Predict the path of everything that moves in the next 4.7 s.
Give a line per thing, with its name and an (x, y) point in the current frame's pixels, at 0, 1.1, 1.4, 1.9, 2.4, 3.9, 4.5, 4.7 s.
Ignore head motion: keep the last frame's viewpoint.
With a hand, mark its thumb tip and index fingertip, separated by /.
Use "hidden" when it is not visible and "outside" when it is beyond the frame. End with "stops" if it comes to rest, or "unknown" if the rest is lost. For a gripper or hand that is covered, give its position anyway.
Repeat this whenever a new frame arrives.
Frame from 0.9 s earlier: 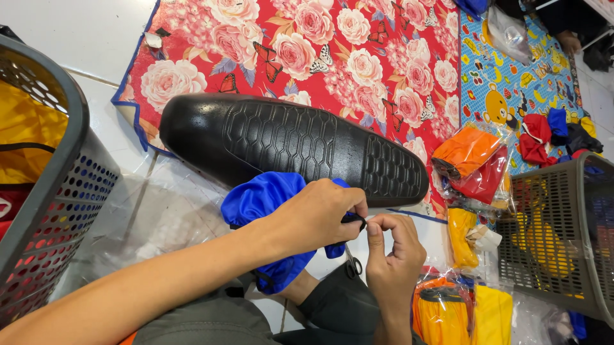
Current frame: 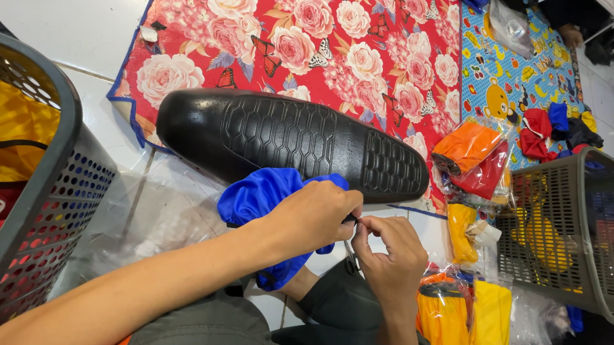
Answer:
blue fabric cover with black trim: (272, 213) (270, 214) (270, 216) (281, 217) (286, 222) (278, 214) stops
black-handled scissors: (350, 258) (350, 258) (350, 258) (352, 254) (349, 252) (389, 229) stops
left hand: (349, 228)/(349, 216) (349, 227)/(349, 213) (351, 222)/(354, 214) (359, 201)/(364, 194) (361, 189)/(370, 183) (367, 212)/(372, 203) (366, 213)/(376, 207) (368, 213)/(374, 208)
right hand: (360, 229)/(363, 222) (362, 224)/(365, 219) (388, 220)/(382, 220) (362, 265)/(365, 261) (348, 259)/(357, 257) (385, 254)/(411, 240) (384, 254)/(409, 236) (385, 253)/(408, 234)

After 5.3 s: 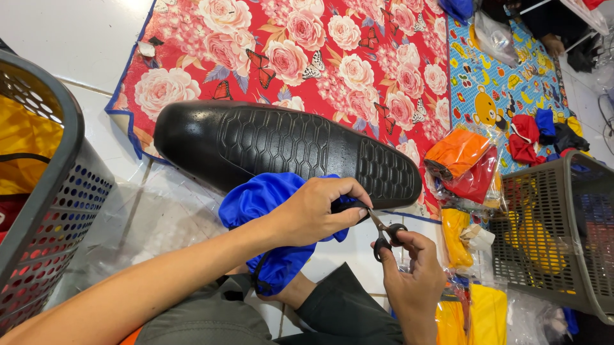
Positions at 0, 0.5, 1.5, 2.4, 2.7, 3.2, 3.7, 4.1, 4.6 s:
blue fabric cover with black trim: (273, 220) (273, 221) (293, 235) (325, 230) (325, 237) (301, 226) (290, 244) (286, 241) (285, 240)
black-handled scissors: (383, 230) (383, 230) (387, 238) hidden hidden hidden (361, 263) hidden hidden
left hand: (359, 215)/(363, 210) (359, 214)/(362, 209) (354, 209)/(359, 205) (389, 314)/(418, 315) (381, 316)/(415, 316) (411, 321)/(401, 313) (377, 231)/(394, 215) (371, 234)/(382, 221) (359, 246)/(377, 226)
right hand: (382, 251)/(403, 235) (383, 248)/(402, 236) (379, 254)/(392, 244) (360, 273)/(359, 270) (357, 285)/(357, 282) (360, 299)/(360, 297) (368, 253)/(369, 250) (342, 254)/(364, 245) (355, 243)/(374, 227)

